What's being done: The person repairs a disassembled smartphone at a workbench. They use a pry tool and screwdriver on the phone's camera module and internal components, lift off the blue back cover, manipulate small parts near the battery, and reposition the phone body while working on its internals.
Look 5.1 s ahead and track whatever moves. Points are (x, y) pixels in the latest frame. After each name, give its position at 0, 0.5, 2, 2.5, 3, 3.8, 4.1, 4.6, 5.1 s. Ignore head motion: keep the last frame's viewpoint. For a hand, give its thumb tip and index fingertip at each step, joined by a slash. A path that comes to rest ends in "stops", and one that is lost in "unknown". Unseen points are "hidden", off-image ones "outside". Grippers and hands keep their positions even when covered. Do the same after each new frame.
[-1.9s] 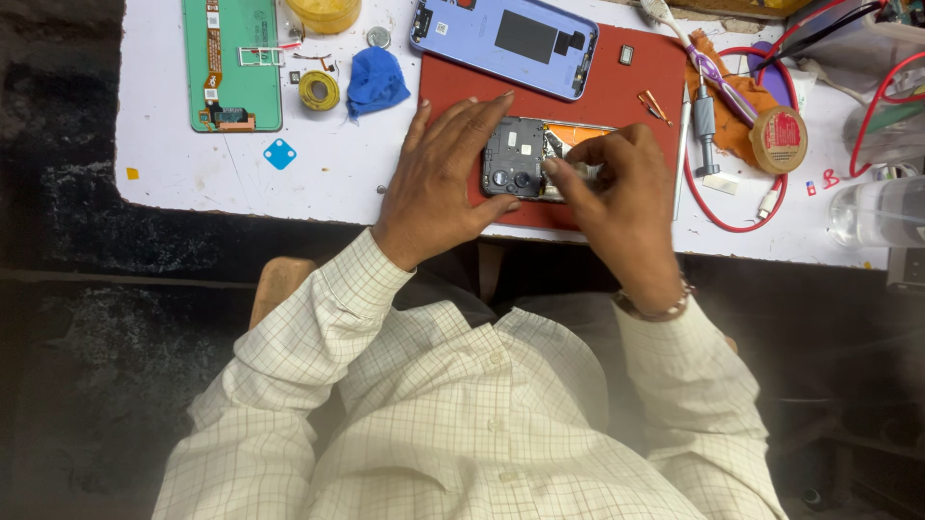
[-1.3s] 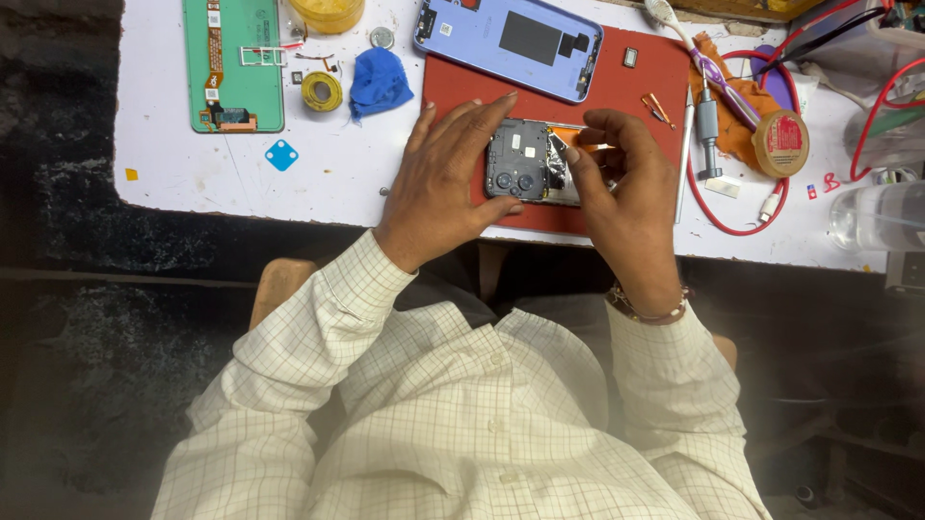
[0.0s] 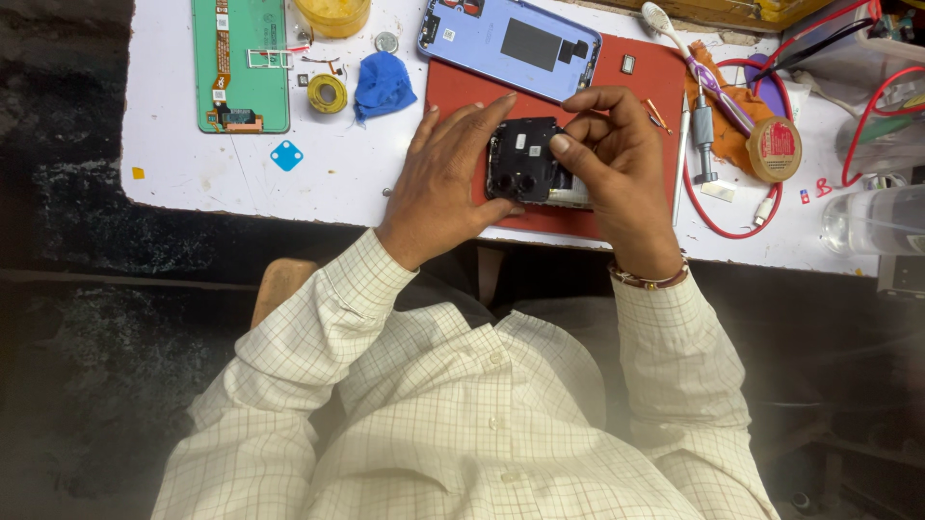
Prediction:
black motherboard and camera cover: (523, 159) (668, 113) (733, 146) stops
small copper flex cable: (655, 114) hidden (633, 115) (630, 111) (627, 117) hidden hidden (554, 187) (554, 208)
left hand: (519, 214)/(508, 95) (513, 183)/(494, 95) (444, 145)/(445, 134) (449, 144)/(452, 134) (451, 144)/(454, 133) (497, 182)/(498, 171) (546, 222)/(535, 241) (532, 199)/(540, 205) (541, 210)/(559, 213)
right hand: (557, 141)/(573, 105) (712, 104)/(739, 83) (655, 134)/(662, 123) (628, 128)/(647, 120) (629, 117)/(650, 122) (595, 209)/(598, 204) (548, 236)/(562, 215) (586, 200)/(602, 180) (559, 221)/(562, 204)

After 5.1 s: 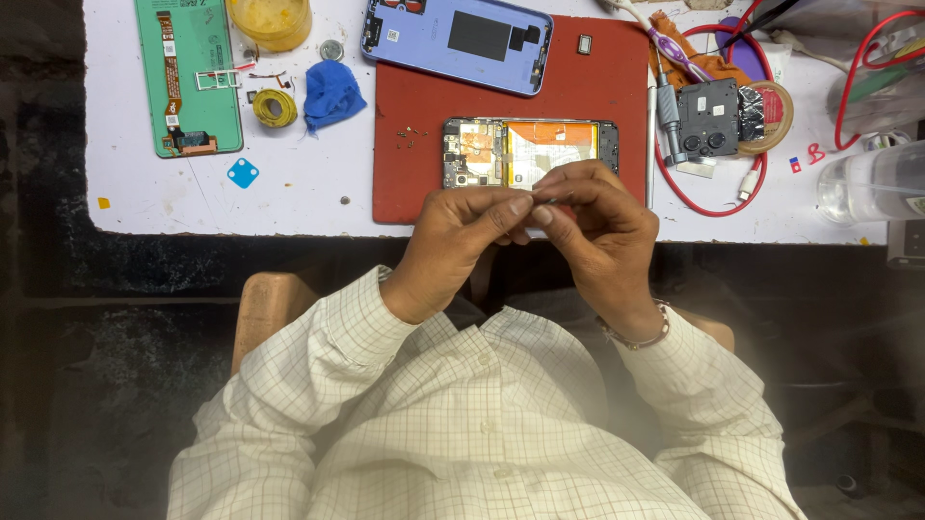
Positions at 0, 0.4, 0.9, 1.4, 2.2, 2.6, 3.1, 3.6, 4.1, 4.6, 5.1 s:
small copper flex cable: (533, 199) (530, 197) (542, 203) (542, 198) (530, 199) (529, 200) (526, 192) (526, 195) (556, 173) (596, 147) (599, 145)
left hand: (518, 203)/(540, 204) (523, 204)/(517, 189) (507, 186)/(501, 154) (505, 189)/(509, 185) (510, 191)/(511, 206) (508, 192)/(512, 204) (500, 183)/(503, 195) (507, 192)/(511, 201) (491, 178)/(493, 181) (374, 93)/(372, 84) (372, 87)/(358, 55)
right hand: (539, 213)/(540, 194) (551, 201)/(548, 189) (557, 204)/(549, 191) (563, 204)/(548, 193) (555, 203)/(548, 199) (548, 207)/(545, 205) (554, 206)/(561, 176) (542, 202)/(544, 186) (575, 179)/(577, 171) (615, 156)/(613, 146) (623, 150)/(621, 135)

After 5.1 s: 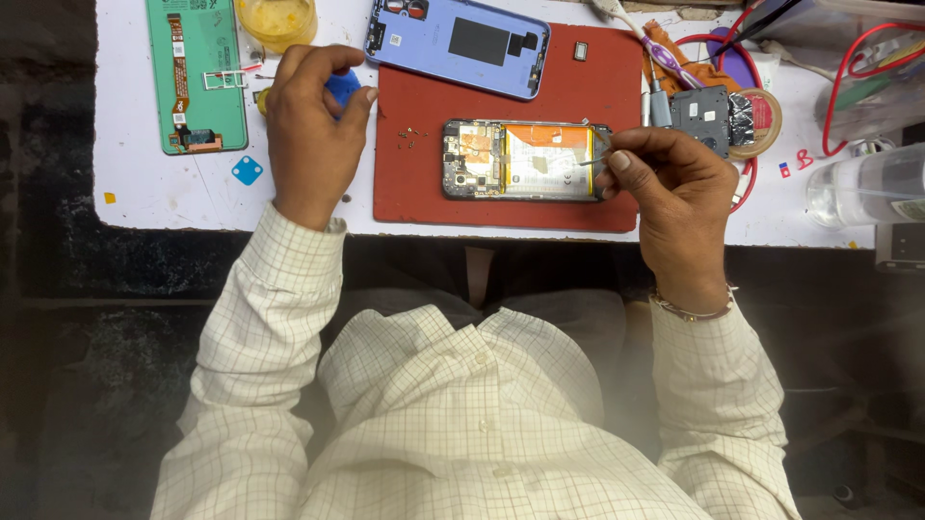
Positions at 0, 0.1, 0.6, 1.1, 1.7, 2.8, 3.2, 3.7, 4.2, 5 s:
blue phone back cover: (457, 42) (457, 42) (457, 38) (462, 20) (560, 290) (477, 62) (468, 25) (494, 45) (500, 54) (500, 54)
small copper flex cable: (596, 150) (609, 145) (621, 135) (643, 134) (727, 207) (667, 242) (646, 182) (605, 152) (584, 166) (528, 194)
left hand: (374, 92)/(361, 61) (379, 85)/(367, 51) (392, 11)/outside outside (472, 241)/(480, 227) (364, 15)/(382, 13) outside/(405, 3) (437, 78)/(422, 39) (448, 103)/(428, 57) (482, 222)/(485, 193)
right hand: (619, 156)/(617, 141) (631, 148)/(630, 132) (648, 136)/(648, 119) (674, 136)/(687, 108) (751, 217)/(771, 215) (688, 251)/(700, 240) (661, 194)/(673, 179) (629, 154)/(638, 140) (608, 167)/(614, 154) (541, 191)/(552, 182)

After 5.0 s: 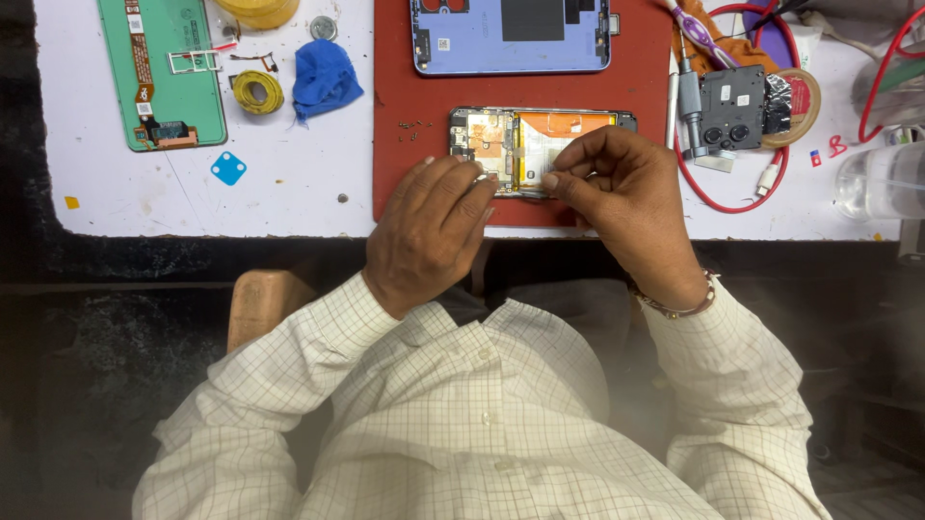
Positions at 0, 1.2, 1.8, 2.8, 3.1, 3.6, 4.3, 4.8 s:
small copper flex cable: (535, 179) (537, 191) (526, 195) stops
left hand: (485, 208)/(489, 178) (489, 211)/(507, 184) (486, 214)/(504, 185) (495, 216)/(491, 177) stops
right hand: (549, 176)/(560, 165) (539, 204)/(546, 178) (544, 210)/(544, 189) (553, 189)/(559, 182) (552, 187)/(556, 182) (552, 195)/(554, 192) stops

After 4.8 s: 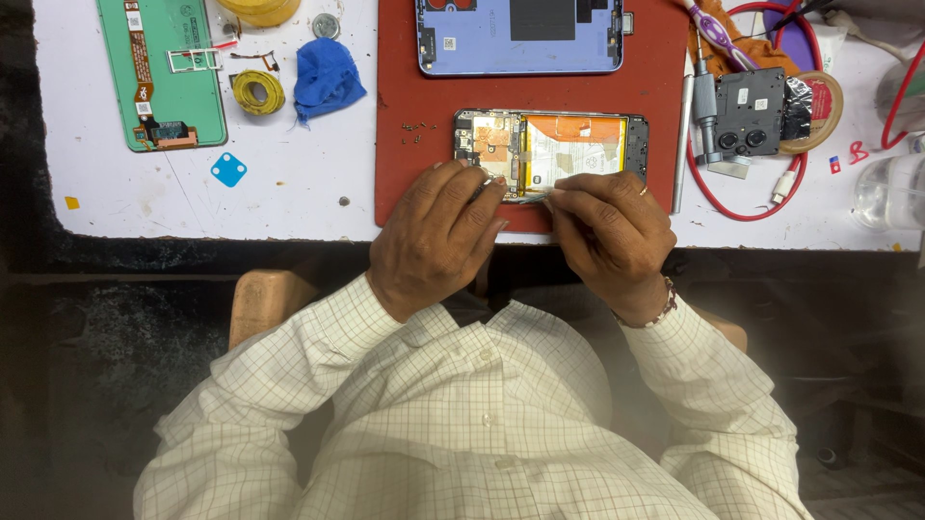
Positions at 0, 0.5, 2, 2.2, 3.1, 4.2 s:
left hand: (500, 219)/(497, 182) (495, 218)/(506, 187) (495, 210)/(495, 162) (482, 185)/(472, 133) (439, 45)/outside (221, 115)/(179, 88)
right hand: (555, 195)/(562, 194) (555, 197)/(557, 194) (550, 202)/(558, 189) (545, 197)/(553, 183) (544, 189)/(553, 167) (661, 147)/(677, 136)

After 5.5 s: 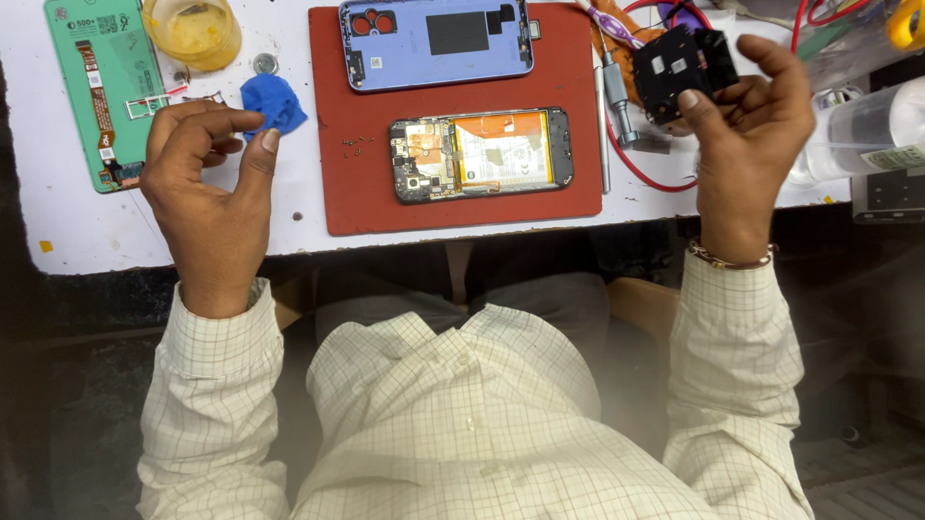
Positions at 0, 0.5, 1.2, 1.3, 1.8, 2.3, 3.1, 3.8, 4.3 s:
black motherboard and camera cover: (676, 72) (474, 117) (437, 147) (440, 148) (437, 154) stops
left hand: (273, 138)/(260, 133) (439, 198)/(409, 107) (439, 199)/(426, 112) (441, 202)/(428, 113) (444, 205)/(425, 120) (443, 198)/(425, 125) (445, 200)/(429, 121) (447, 194)/(431, 131) (448, 182)/(430, 117)
right hand: (683, 97)/(732, 48) (517, 141)/(540, 79) (501, 140)/(512, 101) (502, 139)/(508, 104) (492, 158)/(484, 142) (481, 172)/(475, 144) (470, 192)/(450, 112) (472, 193)/(451, 124) (475, 195)/(450, 125)

